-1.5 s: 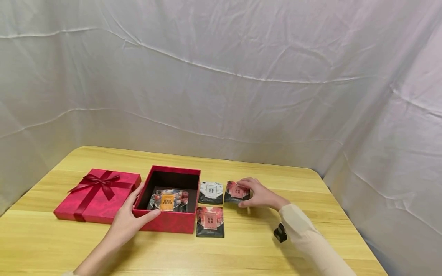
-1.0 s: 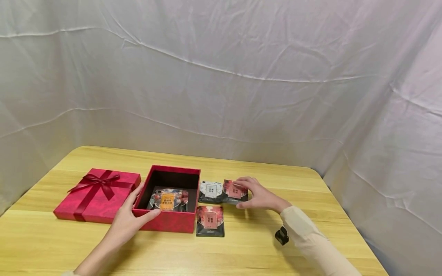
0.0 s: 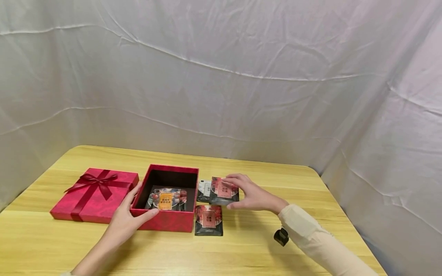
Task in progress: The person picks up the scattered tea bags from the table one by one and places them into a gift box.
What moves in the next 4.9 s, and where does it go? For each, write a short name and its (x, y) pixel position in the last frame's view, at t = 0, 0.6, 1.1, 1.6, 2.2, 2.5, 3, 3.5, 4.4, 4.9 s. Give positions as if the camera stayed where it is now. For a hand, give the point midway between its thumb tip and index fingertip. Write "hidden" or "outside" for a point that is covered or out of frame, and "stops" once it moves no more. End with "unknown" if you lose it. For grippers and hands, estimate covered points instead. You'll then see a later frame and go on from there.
red and black tea bag: (224, 191) (214, 187) (203, 184) (191, 185) (180, 186) (174, 188) (169, 190) (165, 194) (171, 201) (171, 201)
right hand: (226, 193) (215, 188) (204, 185) (192, 185) (180, 187) (175, 189) (169, 191) (165, 193) (177, 184) (197, 185)

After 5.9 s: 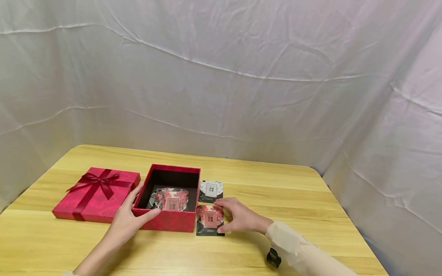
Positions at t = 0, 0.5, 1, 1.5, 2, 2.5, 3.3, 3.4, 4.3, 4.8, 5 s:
orange-red and black tea bag: (210, 220) (210, 220) (210, 219) (211, 216) (216, 213) (217, 210) (220, 202) (221, 201) (215, 189) (207, 184) (203, 184)
right hand: (217, 216) (216, 220) (216, 221) (217, 218) (221, 215) (223, 211) (227, 203) (227, 202) (223, 190) (214, 185) (210, 184)

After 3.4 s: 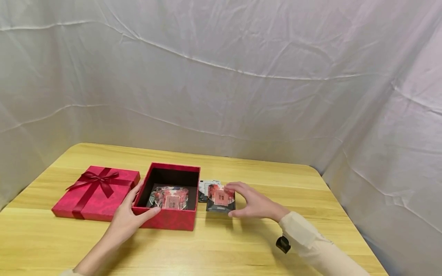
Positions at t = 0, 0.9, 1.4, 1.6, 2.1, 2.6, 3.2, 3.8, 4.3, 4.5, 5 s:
orange-red and black tea bag: (221, 199) (215, 188) (207, 183) (203, 183) (192, 184) (183, 183) (169, 189) (182, 200) stops
right hand: (227, 200) (223, 189) (214, 184) (209, 183) (198, 184) (188, 181) (173, 187) (171, 189) (184, 177) (190, 173) (209, 179)

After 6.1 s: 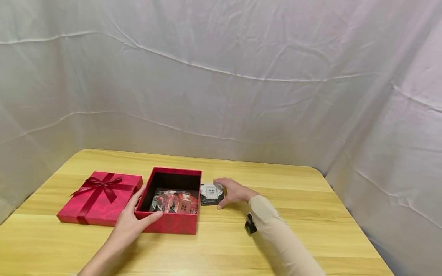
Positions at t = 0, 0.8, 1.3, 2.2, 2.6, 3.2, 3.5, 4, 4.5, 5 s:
white and black tea bag: (212, 194) (214, 196) (216, 194) (217, 195) (215, 193) (209, 189) (202, 188) (190, 186) (179, 186) (172, 191)
right hand: (216, 194) (217, 196) (219, 194) (221, 195) (220, 193) (212, 189) (205, 187) (192, 184) (181, 183) (174, 190)

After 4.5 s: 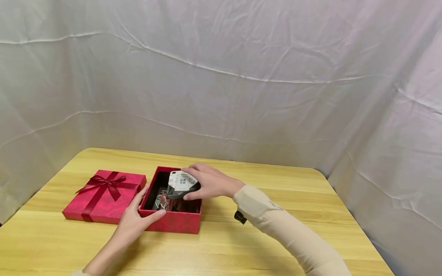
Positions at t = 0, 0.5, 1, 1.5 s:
white and black tea bag: (182, 185) (175, 190) (171, 193) (176, 198)
right hand: (184, 183) (177, 189) stops

